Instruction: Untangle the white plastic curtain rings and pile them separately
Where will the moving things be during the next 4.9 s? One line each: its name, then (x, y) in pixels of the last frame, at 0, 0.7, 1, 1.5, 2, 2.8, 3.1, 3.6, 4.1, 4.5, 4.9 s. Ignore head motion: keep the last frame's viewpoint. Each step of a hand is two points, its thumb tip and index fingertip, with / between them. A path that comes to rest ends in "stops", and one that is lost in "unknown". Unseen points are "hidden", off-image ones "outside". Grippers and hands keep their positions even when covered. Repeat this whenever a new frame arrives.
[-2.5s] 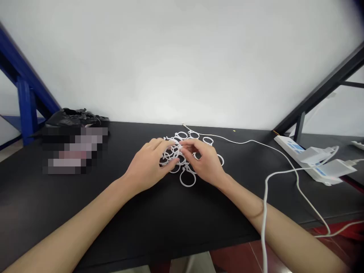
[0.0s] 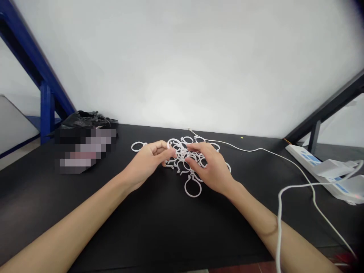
white plastic curtain ring: (175, 146) (180, 156) (179, 157) (179, 162) (143, 147) (134, 145) stops
white plastic curtain ring: hidden hidden hidden hidden hidden (185, 155) (184, 157) (178, 156) (177, 162) (163, 145) (141, 144)
left hand: (177, 148)/(173, 155) (179, 162)/(184, 142) (181, 165)/(182, 150) (183, 168)/(183, 154) (146, 150)/(145, 142) (183, 164)/(183, 146) (182, 165)/(186, 144) (181, 163)/(176, 152) (182, 168)/(181, 157) (169, 150)/(164, 140) (145, 145)/(139, 137)
right hand: (188, 157)/(186, 146) (192, 151)/(189, 150) (189, 156)/(185, 152) (190, 156)/(185, 156) (194, 160)/(193, 158) (193, 156)/(189, 154) (191, 154)/(189, 155) (190, 158)/(184, 151) (187, 161)/(183, 161) (185, 163)/(182, 155) (181, 172)/(177, 170)

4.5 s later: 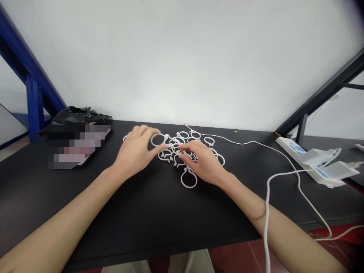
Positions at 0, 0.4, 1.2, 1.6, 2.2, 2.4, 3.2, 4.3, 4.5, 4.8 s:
white plastic curtain ring: (159, 140) (138, 140) (135, 141) stops
white plastic curtain ring: hidden (179, 159) (174, 153) (173, 154) (171, 157) (156, 139) (141, 135) stops
left hand: (165, 145)/(160, 135) (141, 141)/(135, 133) (179, 162)/(175, 158) (179, 162)/(179, 149) (179, 164)/(178, 151) (161, 142)/(160, 133) (161, 149)/(166, 152) (176, 153)/(179, 152) (177, 153)/(178, 152) (176, 154)/(176, 156)
right hand: (181, 157)/(177, 149) (177, 166)/(173, 164) (186, 149)/(179, 149) (183, 153)/(177, 148) (182, 153)/(177, 152) (182, 152)/(179, 142) (175, 162)/(171, 151) (184, 147)/(178, 144) (184, 147)/(180, 141) (184, 149)/(181, 148)

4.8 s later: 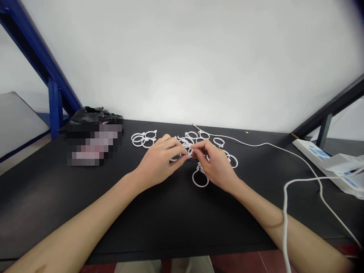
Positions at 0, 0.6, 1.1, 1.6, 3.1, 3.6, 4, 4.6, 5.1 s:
white plastic curtain ring: (184, 150) (140, 136) (141, 133) (141, 133) (141, 133) (141, 133) (141, 133) (141, 133) hidden
white plastic curtain ring: hidden (175, 156) (181, 150) (180, 154) (182, 156) (182, 156) (184, 157) (183, 160) (151, 135)
left hand: (186, 155)/(186, 157) (145, 133)/(142, 136) (177, 149)/(178, 143) (176, 150)/(179, 150) (185, 162)/(185, 151) (186, 162)/(185, 151) (189, 162)/(183, 155) (188, 163)/(184, 157) (157, 138)/(156, 127)
right hand: (195, 150)/(192, 149) (181, 166)/(179, 157) (190, 155)/(186, 153) (189, 156)/(184, 151) (191, 154)/(186, 151) (193, 152)/(186, 151) (193, 151)/(186, 150) (193, 152)/(187, 154) (191, 157)/(191, 150)

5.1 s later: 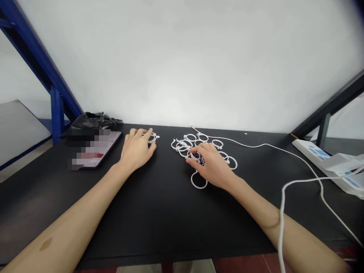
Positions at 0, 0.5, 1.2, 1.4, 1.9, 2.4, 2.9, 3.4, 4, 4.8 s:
white plastic curtain ring: hidden (196, 155) (183, 158) (183, 153) (182, 154) (183, 157) (182, 151) (181, 158) (182, 157) (156, 137)
left hand: (156, 141)/(155, 131) (168, 148)/(171, 141) (188, 165)/(188, 150) (182, 156)/(185, 152) (181, 148)/(180, 148) (176, 148)/(181, 147) (174, 150)/(183, 151) (186, 165)/(188, 151) (187, 165)/(186, 151) (154, 142)/(156, 130)
right hand: (189, 159)/(189, 153) (193, 154)/(192, 155) (192, 148)/(191, 152) (192, 149)/(192, 151) (181, 166)/(184, 157) (184, 166)/(182, 157) (192, 161)/(186, 145) (191, 154)/(187, 152) (187, 156)/(188, 156) (179, 167)/(180, 168)

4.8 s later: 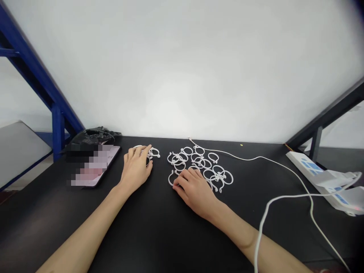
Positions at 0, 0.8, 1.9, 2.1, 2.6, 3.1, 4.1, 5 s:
white plastic curtain ring: (174, 179) (177, 164) (168, 167) (148, 155) hidden hidden hidden hidden
white plastic curtain ring: hidden hidden hidden hidden (183, 163) (176, 166) (147, 156) hidden
left hand: (151, 159)/(153, 146) (177, 167)/(179, 172) (171, 171)/(171, 159) (153, 159)/(152, 150) (160, 164)/(162, 155) (175, 176)/(175, 158) (153, 157)/(151, 147) (170, 171)/(173, 166)
right hand: (174, 185)/(175, 186) (183, 176)/(181, 170) (184, 171)/(180, 165) (181, 166)/(181, 158) (186, 165)/(184, 166) (179, 169)/(182, 168) (184, 165)/(181, 161) (184, 168)/(184, 170)

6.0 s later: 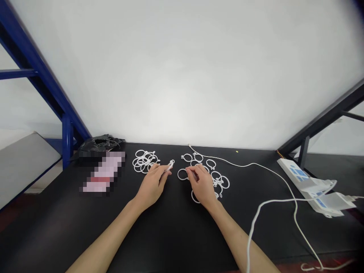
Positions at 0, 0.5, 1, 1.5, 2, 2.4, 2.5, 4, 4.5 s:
white plastic curtain ring: (169, 166) (171, 180) (170, 176) (176, 176) (175, 178) (174, 176) (172, 173) (154, 151) (154, 151)
left hand: (168, 171)/(173, 168) (168, 174)/(175, 173) (168, 172)/(173, 169) (176, 181)/(177, 167) (176, 183)/(177, 172) (176, 181)/(176, 169) (173, 177)/(173, 166) (177, 189)/(183, 184) (173, 184)/(176, 176)
right hand: (189, 169)/(185, 170) (182, 176)/(179, 176) (174, 190)/(174, 179) (184, 177)/(177, 173) (183, 177)/(178, 177) (182, 176)/(178, 170) (183, 176)/(180, 168) (184, 180)/(183, 181) (182, 183)/(181, 184)

